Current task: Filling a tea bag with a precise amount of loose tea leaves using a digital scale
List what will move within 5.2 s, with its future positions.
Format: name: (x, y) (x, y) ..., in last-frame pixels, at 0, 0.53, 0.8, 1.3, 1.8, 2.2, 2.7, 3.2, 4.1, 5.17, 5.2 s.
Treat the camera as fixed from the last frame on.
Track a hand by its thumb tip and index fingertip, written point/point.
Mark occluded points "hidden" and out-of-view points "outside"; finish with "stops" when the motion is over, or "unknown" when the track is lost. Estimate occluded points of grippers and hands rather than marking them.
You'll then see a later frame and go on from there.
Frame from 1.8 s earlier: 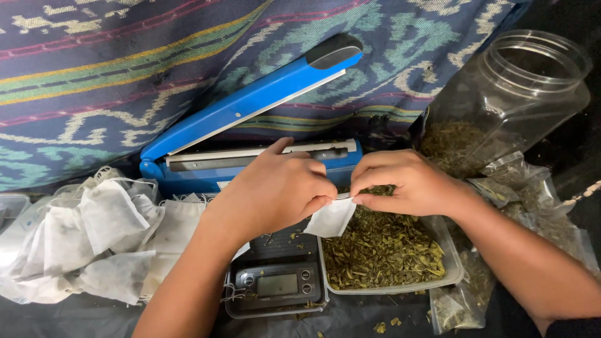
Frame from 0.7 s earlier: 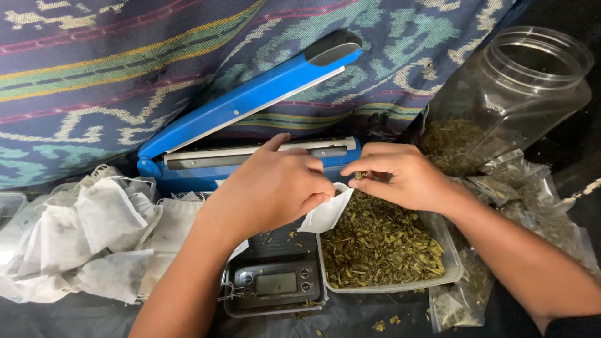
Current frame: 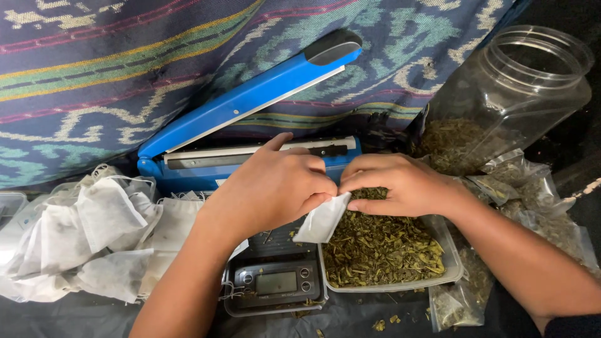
white drawstring tea bag: (322, 221) (342, 203) (348, 207) (343, 224) (347, 228) (350, 229) (348, 227) (349, 227) (347, 229) stops
left hand: (329, 193)/(317, 205) (333, 200)/(321, 206) (338, 201)/(330, 206) (336, 211)/(333, 213) (339, 224)/(337, 220) (344, 226)/(336, 226) stops
right hand: (350, 208)/(337, 194) (364, 189)/(364, 192) (371, 193)/(364, 194) (365, 195)/(348, 183) (368, 221)/(381, 212) (368, 190)/(367, 192) (363, 189)/(349, 187) (361, 207)/(363, 201) (361, 206)/(346, 203) (367, 215)/(344, 209) (367, 217)/(344, 210)

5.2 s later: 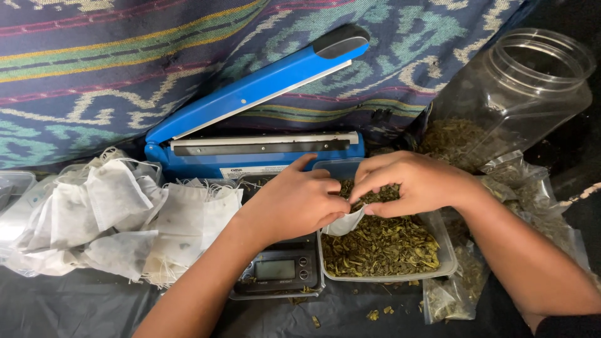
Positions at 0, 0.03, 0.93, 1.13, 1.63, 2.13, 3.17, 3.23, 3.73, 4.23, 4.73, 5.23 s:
white drawstring tea bag: (345, 222) (345, 222) (361, 210) (350, 216) (351, 215) (352, 215) (346, 209) (337, 209) (350, 198) (356, 209) stops
left hand: (344, 213)/(334, 213) (344, 213)/(334, 214) (338, 208)/(334, 205) (337, 203)/(332, 202) (335, 210)/(335, 203) (335, 209)/(331, 208) (337, 204)/(334, 201) (333, 200)/(329, 197) (352, 180)/(344, 179) (352, 201)/(347, 200) (352, 203)/(345, 203) (350, 202)/(343, 202)
right hand: (366, 208)/(344, 200) (367, 209)/(344, 201) (363, 199)/(352, 199) (363, 202)/(363, 202) (365, 205)/(366, 202) (364, 215)/(347, 203) (365, 201)/(352, 193) (370, 187)/(357, 176) (371, 222)/(380, 208) (375, 178)/(363, 171) (371, 184)/(350, 173) (376, 195)/(352, 180)

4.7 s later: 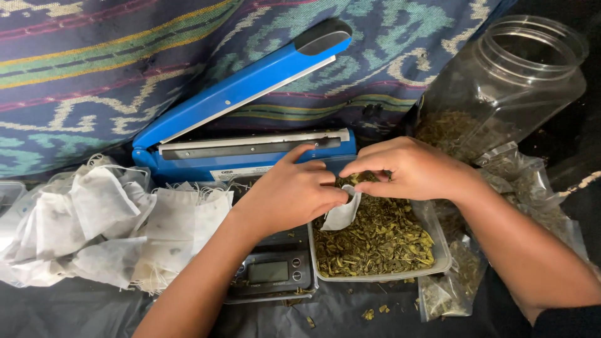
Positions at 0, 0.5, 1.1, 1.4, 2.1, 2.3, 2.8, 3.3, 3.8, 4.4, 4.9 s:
white drawstring tea bag: (342, 210) (341, 211) (346, 202) (345, 205) (341, 207) (327, 197) (328, 192) (334, 211) (332, 188) (336, 211) (333, 214)
left hand: (341, 202)/(334, 202) (339, 202)/(332, 201) (333, 197)/(334, 189) (330, 194)/(328, 196) (332, 199)/(328, 198) (324, 181)/(322, 184) (323, 174)/(323, 177) (335, 200)/(333, 204) (326, 170)/(327, 174) (337, 199)/(333, 202) (335, 201)/(330, 204)
right hand: (358, 183)/(337, 172) (364, 194)/(339, 179) (363, 191)/(354, 194) (358, 202)/(346, 197) (351, 215)/(347, 205) (355, 185)/(348, 167) (361, 208)/(361, 202) (354, 185)/(336, 171) (364, 231)/(346, 207) (354, 181)/(340, 177) (350, 199)/(342, 194)

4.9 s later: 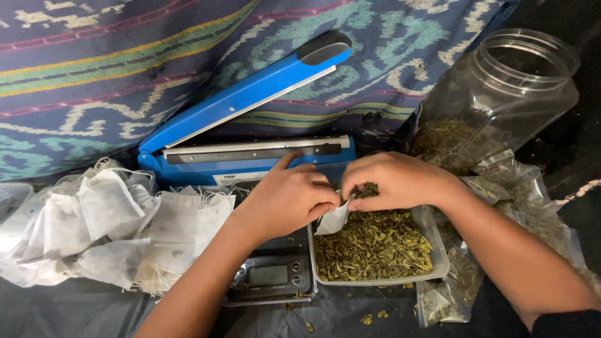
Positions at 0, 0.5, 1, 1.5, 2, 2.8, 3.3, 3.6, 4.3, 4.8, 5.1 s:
white drawstring tea bag: (332, 218) (334, 218) (336, 215) (336, 213) (345, 204) (356, 199) (354, 190) (359, 189) (344, 193) (326, 166) (343, 167)
left hand: (335, 205)/(330, 208) (327, 199)/(321, 203) (331, 194)/(323, 199) (337, 183)/(335, 181) (331, 164)/(325, 159) (321, 156)/(320, 163) (344, 180)/(342, 183) (360, 177)/(358, 173) (347, 176)/(349, 179) (324, 151)/(330, 150) (343, 151)/(347, 146)
right hand: (349, 203)/(341, 198) (352, 210)/(357, 205) (350, 208)/(345, 189) (348, 198)/(342, 189) (345, 191)/(343, 187) (358, 169)/(357, 178) (360, 159)/(359, 165) (359, 160)/(360, 167) (406, 131)/(404, 140) (366, 213)/(364, 211) (357, 185)/(356, 162)

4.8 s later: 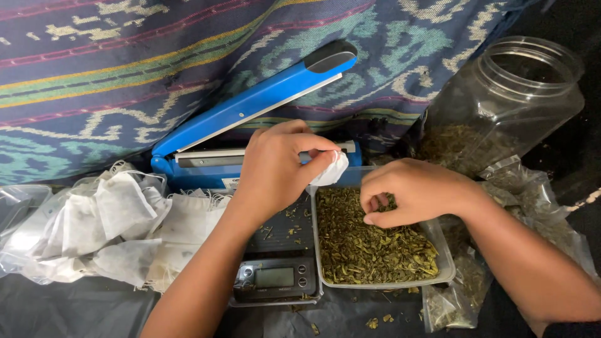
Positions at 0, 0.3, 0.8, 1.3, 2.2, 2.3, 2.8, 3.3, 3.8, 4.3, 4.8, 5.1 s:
white drawstring tea bag: (330, 169) (346, 170) (354, 171) (351, 178) (354, 174) (353, 175) (329, 162) (318, 172) (289, 173) (288, 176) (245, 163) (219, 153)
left hand: (328, 155)/(334, 154) (346, 155)/(350, 150) (330, 149)/(346, 135) (344, 163)/(349, 158) (342, 161)/(341, 170) (347, 168)/(341, 176) (325, 140)/(325, 146) (317, 148)/(317, 158) (290, 149)/(289, 157) (285, 154)/(284, 167) (238, 141)/(238, 144) (199, 122)/(203, 126)
right hand: (369, 216)/(368, 213) (361, 188)/(360, 166) (357, 182)/(358, 178) (352, 190)/(356, 185) (354, 177)/(360, 173) (354, 173)/(359, 172) (356, 195)/(364, 199) (359, 217)/(350, 203) (361, 214)/(350, 196) (359, 211)/(348, 195) stops

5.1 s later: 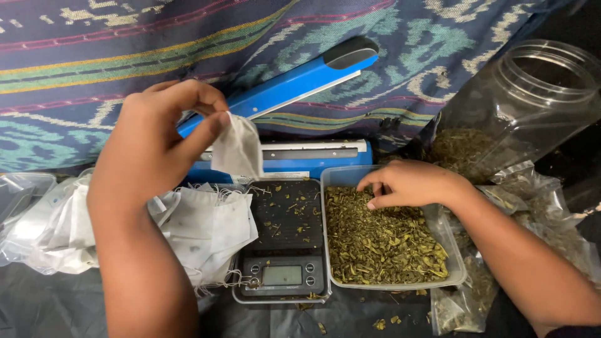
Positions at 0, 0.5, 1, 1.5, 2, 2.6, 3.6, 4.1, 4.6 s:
white drawstring tea bag: (238, 147) (180, 156) (103, 185) (92, 203) (68, 217) (80, 221) (88, 221) (95, 221) (95, 221)
filled white tea bag: (137, 195) (137, 195) (137, 195) (137, 195) (137, 195) (137, 195) (147, 208) (149, 206) (155, 186)
left hand: (219, 115)/(223, 119) (154, 121)/(156, 121) (96, 143)/(98, 146) (88, 165)/(93, 165) (45, 187)/(49, 193) (68, 190)/(68, 186) (155, 213)/(156, 193) (240, 245)/(219, 227) (202, 229)/(201, 194)

